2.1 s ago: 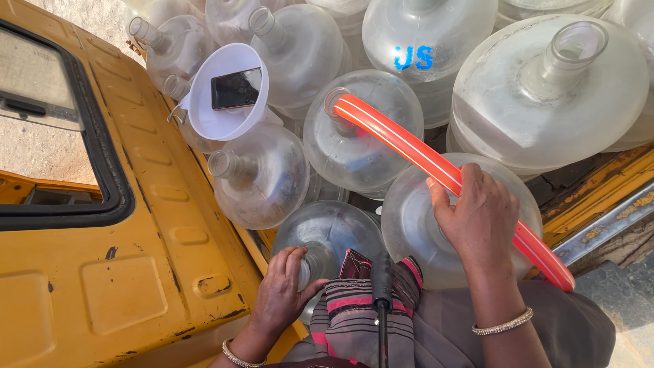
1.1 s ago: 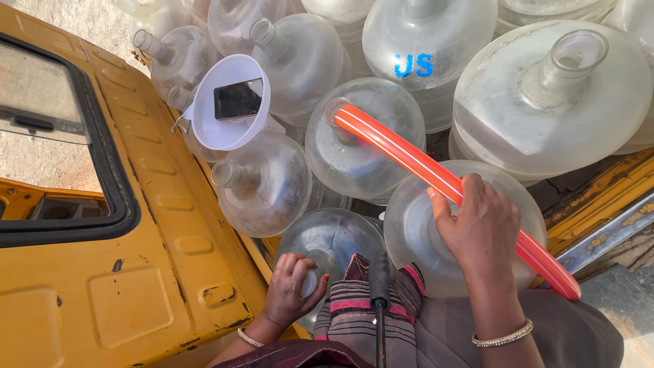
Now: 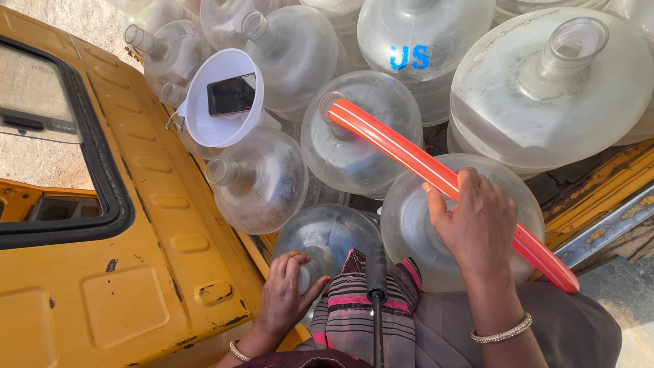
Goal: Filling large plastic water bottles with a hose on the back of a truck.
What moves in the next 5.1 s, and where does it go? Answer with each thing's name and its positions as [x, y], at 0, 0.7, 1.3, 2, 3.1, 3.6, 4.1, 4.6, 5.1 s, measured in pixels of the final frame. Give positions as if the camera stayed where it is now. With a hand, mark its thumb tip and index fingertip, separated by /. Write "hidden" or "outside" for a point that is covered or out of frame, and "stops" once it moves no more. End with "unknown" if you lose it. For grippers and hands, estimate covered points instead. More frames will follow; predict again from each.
small white bottle cap: [302, 279] [309, 275] [288, 264] [307, 273] [309, 276] [279, 253] [306, 271] stops
left hand: [327, 280]/[307, 258] [322, 270]/[310, 263] [273, 251]/[297, 255] [327, 272]/[311, 258] [325, 269]/[311, 260] [269, 244]/[286, 247] [294, 263]/[311, 255] [332, 267]/[314, 258] [336, 280]/[314, 257]

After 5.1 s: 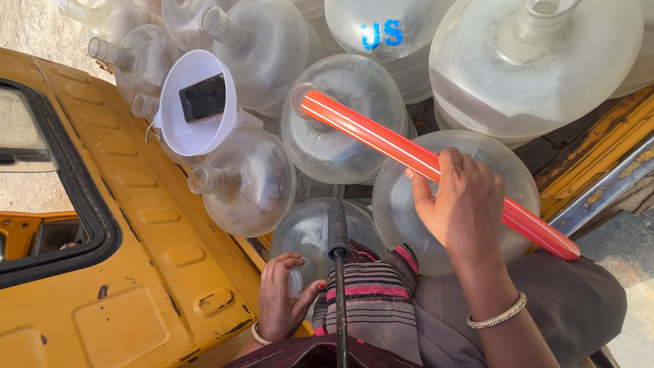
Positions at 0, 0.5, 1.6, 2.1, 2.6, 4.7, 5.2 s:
orange hose with white stripes: [425, 164] [421, 163] [425, 166] [428, 166] [426, 170] [486, 205] [412, 176]
left hand: [325, 283]/[301, 262] [317, 271]/[302, 264] [318, 274]/[300, 254] [279, 243]/[298, 262] [308, 256]/[306, 259] [417, 338]/[399, 316] [338, 331]/[346, 313]
right hand: [411, 170]/[439, 174] [410, 173]/[438, 175] [412, 174]/[442, 178] [415, 174]/[445, 178] [415, 176]/[444, 180] [404, 182]/[428, 178] [396, 185]/[424, 181]

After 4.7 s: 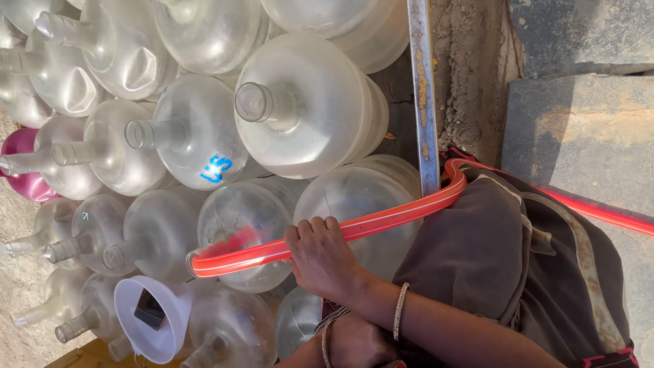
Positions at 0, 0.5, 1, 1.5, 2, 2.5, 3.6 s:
orange hose with white stripes: [358, 227] [292, 253] [279, 254] [274, 255] [268, 256] [285, 247] [293, 241]
left hand: [400, 367]/[381, 357] outside [233, 261]/[273, 279] [198, 250]/[216, 252] [202, 252]/[218, 260] [196, 251]/[213, 261] [201, 243]/[214, 255]
right hand: [292, 261]/[301, 247] [288, 268]/[301, 251] [279, 269]/[299, 252] [280, 268]/[305, 255] [282, 266]/[306, 258] [351, 213]/[378, 218] [364, 229]/[396, 224]

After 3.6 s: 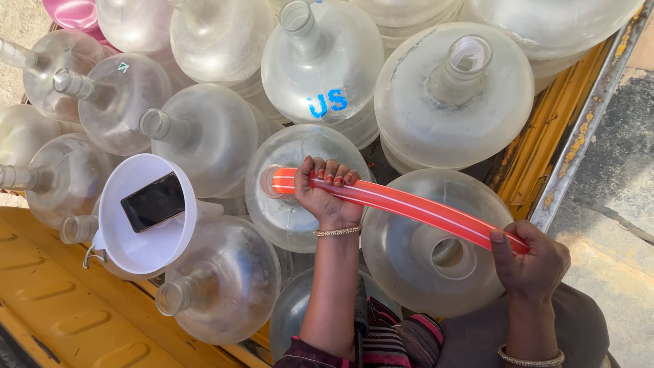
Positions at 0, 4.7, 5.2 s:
orange hose with white stripes: [409, 205] [421, 212] [405, 200]
left hand: [307, 158]/[318, 177] [340, 160]/[348, 179] [337, 157]/[344, 178]

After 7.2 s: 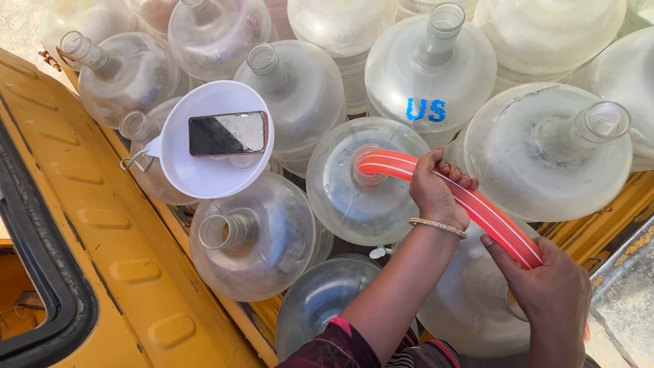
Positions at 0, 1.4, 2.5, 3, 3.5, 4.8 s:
orange hose with white stripes: [480, 212] [481, 211] [484, 214] [486, 217] [493, 223] [493, 223]
right hand: [485, 242]/[524, 268] [491, 247]/[520, 267] [497, 252]/[522, 250] [494, 254]/[517, 256] [497, 254]/[524, 266] [499, 256]/[524, 266]

